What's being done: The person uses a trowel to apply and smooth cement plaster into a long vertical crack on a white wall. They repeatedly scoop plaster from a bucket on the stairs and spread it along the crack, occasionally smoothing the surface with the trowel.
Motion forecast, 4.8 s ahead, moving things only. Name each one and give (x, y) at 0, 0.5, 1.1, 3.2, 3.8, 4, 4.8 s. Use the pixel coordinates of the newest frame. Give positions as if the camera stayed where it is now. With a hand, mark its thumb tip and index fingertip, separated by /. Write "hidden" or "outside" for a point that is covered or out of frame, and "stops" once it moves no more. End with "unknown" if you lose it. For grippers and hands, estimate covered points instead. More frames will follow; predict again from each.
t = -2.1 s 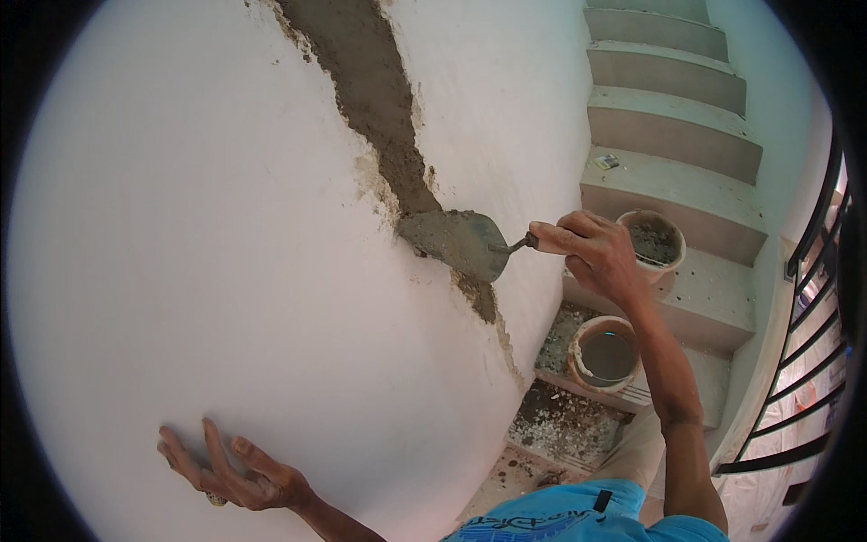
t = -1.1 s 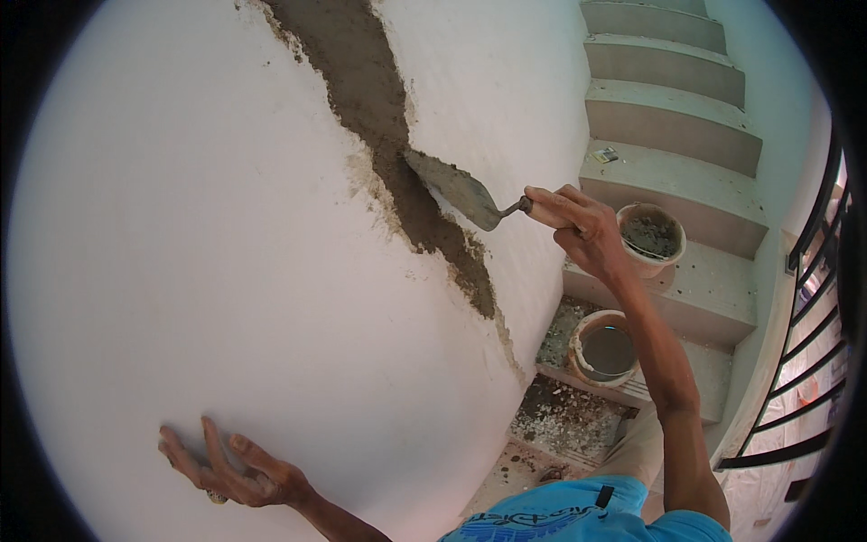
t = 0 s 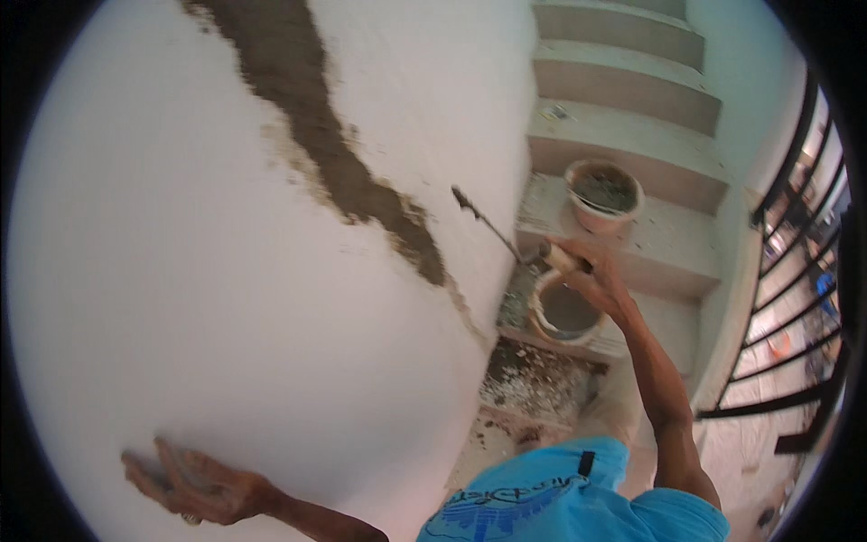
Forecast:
metal trowel with wooden handle: (504, 241) (642, 153) (569, 214) (391, 206) (392, 204) (357, 176) (377, 235)
left hand: (180, 453)/(155, 442) (191, 458)/(149, 435) (183, 459)/(161, 444) (240, 527)/(202, 532) stops
right hand: (578, 278)/(553, 240) (640, 218)/(645, 205) (575, 273)/(568, 257) (440, 268)/(457, 245) (434, 271)/(449, 249) (411, 251)/(431, 223) (427, 294)/(443, 268)

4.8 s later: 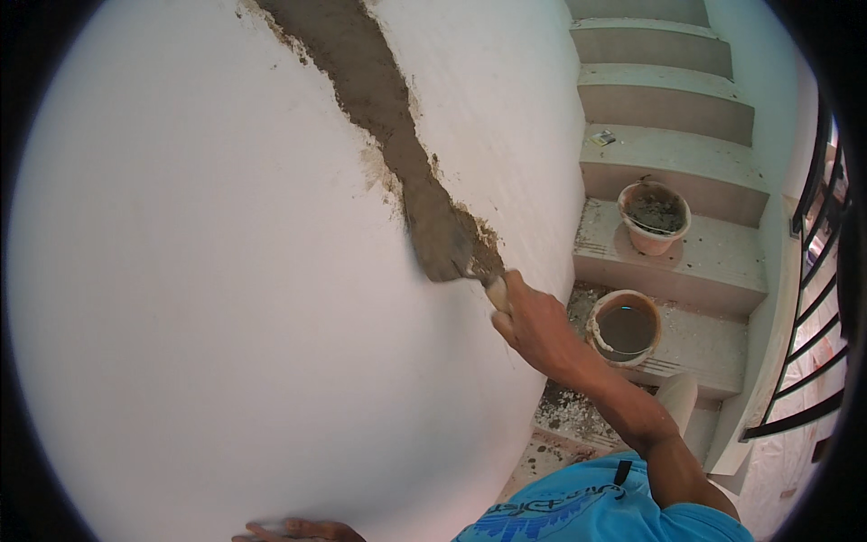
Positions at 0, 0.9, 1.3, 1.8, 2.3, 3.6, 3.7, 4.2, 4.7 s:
metal trowel with wooden handle: (451, 255) (452, 204) (466, 185) (476, 211) (489, 228) (486, 245) (482, 240) stops
right hand: (496, 309)/(510, 285) (518, 223)/(524, 206) (537, 208)/(541, 191) (537, 225)/(543, 213) (549, 228)/(553, 215) (536, 268)/(542, 256) (533, 264)/(539, 252) (533, 260)/(541, 249) (536, 258)/(543, 247)

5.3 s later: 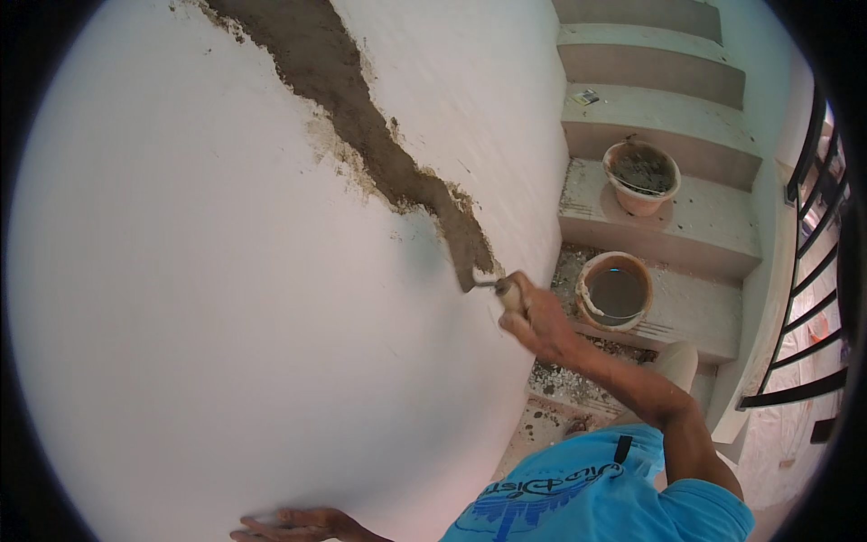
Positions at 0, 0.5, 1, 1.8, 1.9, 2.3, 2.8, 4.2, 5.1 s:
metal trowel with wooden handle: (467, 266) (465, 238) (401, 223) (455, 263) (459, 269) (460, 275) (454, 262) (494, 195) (464, 169)
right hand: (500, 319)/(505, 286) (502, 293)/(508, 266) (439, 291)/(454, 265) (465, 317)/(482, 305) (470, 326)/(487, 315) (469, 329)/(484, 317) (460, 316)/(475, 306) (528, 232)/(530, 219) (513, 200)/(513, 185)

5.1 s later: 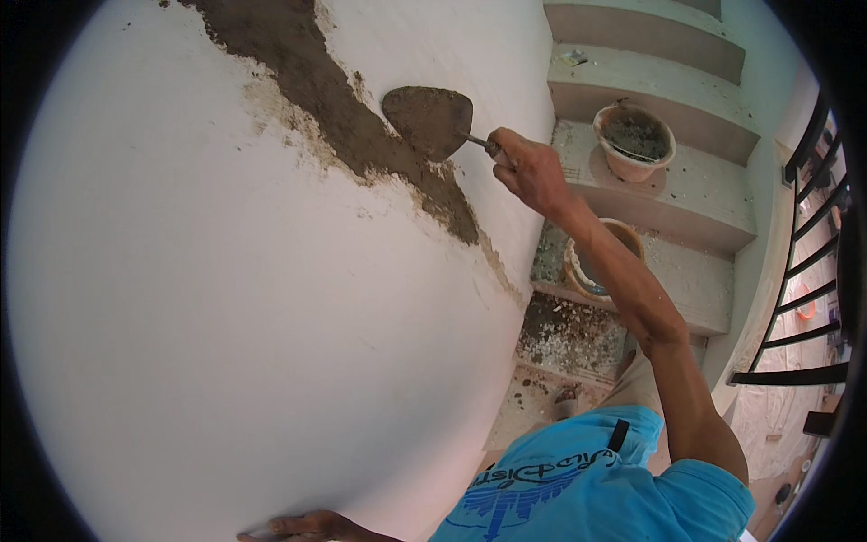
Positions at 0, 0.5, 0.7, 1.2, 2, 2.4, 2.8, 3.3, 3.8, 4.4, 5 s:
metal trowel with wooden handle: (446, 130) (479, 161) (449, 178) (464, 214) (477, 261) (476, 251) (470, 218) (369, 88) (364, 68) (377, 125) hidden
right hand: (502, 164)/(502, 147) (521, 209)/(519, 190) (499, 229)/(503, 207) (506, 271)/(511, 253) (514, 304)/(518, 286) (504, 302)/(511, 277) (505, 279)/(510, 252) (433, 147)/(447, 131) (431, 137)/(444, 124) (445, 184)/(446, 152) (563, 356)/(566, 354)

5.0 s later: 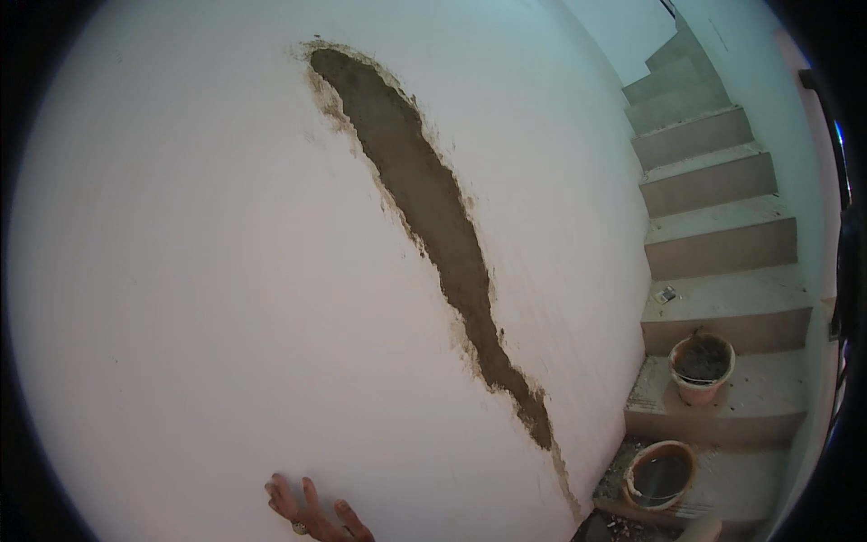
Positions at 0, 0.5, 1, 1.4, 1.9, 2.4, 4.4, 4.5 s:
metal trowel with wooden handle: hidden hidden hidden hidden hidden outside (673, 476) (673, 475)
left hand: (344, 496)/(306, 473) (351, 485)/(314, 462) (355, 449)/(320, 416) (331, 341)/(314, 280) (332, 176)/(325, 132) (390, 227)/(397, 180) (357, 478)/(316, 457) (356, 478)/(315, 457)
right hand: outside outside outside outside outside outside (688, 487)/(693, 483) (687, 486)/(692, 482)

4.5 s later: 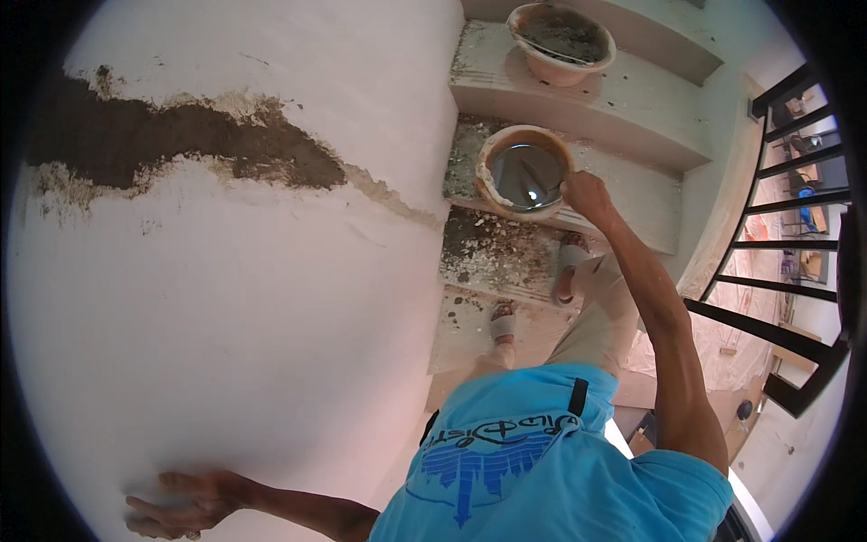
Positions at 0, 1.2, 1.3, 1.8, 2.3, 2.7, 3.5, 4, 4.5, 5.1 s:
metal trowel with wooden handle: (545, 173) (552, 165) (555, 160) (454, 238) (432, 234) (434, 234) (429, 231) (434, 234) (433, 232) (455, 252)
right hand: (568, 191)/(573, 186) (572, 191)/(574, 197) (569, 191)/(569, 196) (486, 267)/(485, 241) (472, 243)/(470, 234) (468, 243)/(468, 232) (469, 251)/(463, 235) (472, 257)/(466, 236) (467, 255)/(462, 238) (491, 268)/(486, 255)

